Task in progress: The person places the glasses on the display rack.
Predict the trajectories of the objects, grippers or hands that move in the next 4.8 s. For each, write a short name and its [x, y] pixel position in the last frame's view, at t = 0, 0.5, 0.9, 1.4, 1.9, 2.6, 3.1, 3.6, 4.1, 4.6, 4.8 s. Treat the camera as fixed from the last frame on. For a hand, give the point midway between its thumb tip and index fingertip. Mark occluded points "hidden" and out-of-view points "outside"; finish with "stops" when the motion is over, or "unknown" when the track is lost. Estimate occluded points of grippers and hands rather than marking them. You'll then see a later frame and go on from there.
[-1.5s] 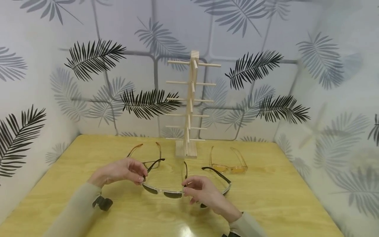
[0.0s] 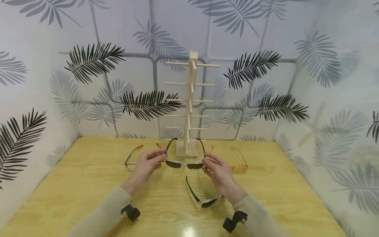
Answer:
white-framed sunglasses with black arms: [184, 164] [186, 156] stops
white-framed sunglasses with black arms: [219, 197] [219, 197] [219, 197] [219, 197] [219, 197] [219, 197] [219, 197] [219, 197] [217, 197] [208, 197] [205, 196]
left hand: [169, 149] [170, 145] [171, 142] [173, 144] [173, 144] [173, 150] [180, 162] [191, 180] [192, 185] [187, 184] [184, 183]
right hand: [204, 153] [205, 147] [204, 144] [204, 144] [205, 145] [207, 147] [212, 157] [224, 169] [223, 174] [219, 176] [218, 176]

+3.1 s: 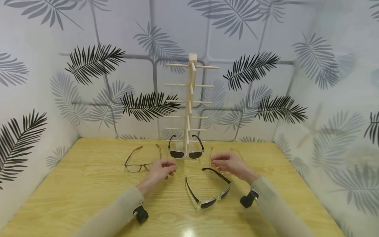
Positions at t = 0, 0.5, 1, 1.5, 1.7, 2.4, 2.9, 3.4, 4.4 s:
white-framed sunglasses with black arms: [219, 197] [219, 197] [216, 198] [208, 198] [204, 196] [195, 184] [193, 181] [190, 175] [187, 155]
left hand: [179, 162] [190, 180] [191, 186] [186, 184] [183, 183] [176, 172] [173, 169] [172, 160] [170, 142]
right hand: [211, 158] [224, 169] [222, 174] [219, 177] [217, 176] [212, 168] [210, 166] [210, 160] [209, 143]

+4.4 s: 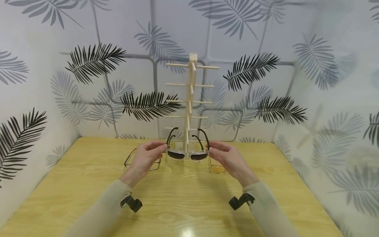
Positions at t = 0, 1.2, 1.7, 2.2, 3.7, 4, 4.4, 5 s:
white-framed sunglasses with black arms: [187, 155] [188, 142] stops
left hand: [169, 142] [172, 132] [171, 133] [171, 133] [188, 145] [193, 150] [198, 155] [206, 158]
right hand: [209, 143] [207, 135] [205, 134] [205, 135] [218, 150] [221, 155] [231, 157] [241, 157]

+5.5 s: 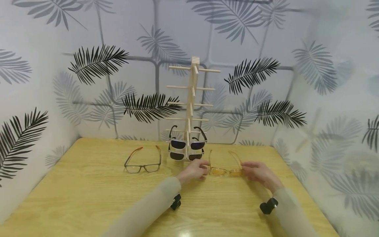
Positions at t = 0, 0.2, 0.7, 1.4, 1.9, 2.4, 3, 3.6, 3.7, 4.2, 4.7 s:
orange-tinted glasses: [228, 172] [227, 172] [227, 173] [228, 176] [229, 176] [233, 173] [229, 163] [215, 158] [214, 157] [206, 149] [197, 142]
left hand: [209, 163] [209, 164] [208, 164] [209, 165] [210, 164] [213, 158] [208, 148] [195, 143] [194, 142] [186, 135] [179, 130]
right hand: [240, 162] [239, 163] [238, 165] [240, 167] [242, 166] [245, 164] [242, 154] [233, 148] [232, 147] [225, 141] [218, 133]

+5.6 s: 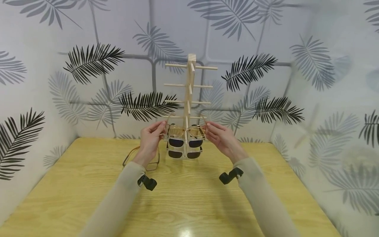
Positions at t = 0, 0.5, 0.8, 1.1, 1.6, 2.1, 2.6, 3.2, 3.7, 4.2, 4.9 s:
left hand: [169, 121] [169, 121] [169, 121] [169, 121] [164, 124] [160, 138] [152, 151] [138, 155] [131, 155] [133, 158] [128, 155]
right hand: [206, 123] [206, 121] [206, 122] [208, 122] [209, 128] [205, 139] [189, 156] [172, 162] [164, 161] [162, 160] [159, 158]

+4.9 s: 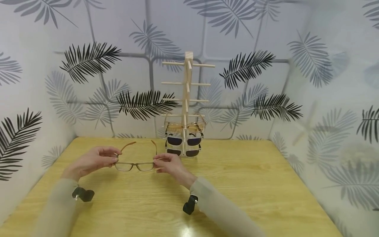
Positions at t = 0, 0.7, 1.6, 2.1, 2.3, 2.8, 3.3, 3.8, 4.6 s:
clear glasses with gray frame and orange tips: [134, 164] [135, 160] [156, 145] [166, 135] [170, 133] [180, 125] [184, 116] [185, 111] [186, 110]
left hand: [126, 154] [123, 151] [140, 134] [152, 125] [155, 124] [163, 118] [167, 111] [169, 107] [172, 106]
right hand: [158, 156] [160, 151] [182, 136] [190, 130] [194, 127] [202, 118] [205, 111] [206, 107] [206, 106]

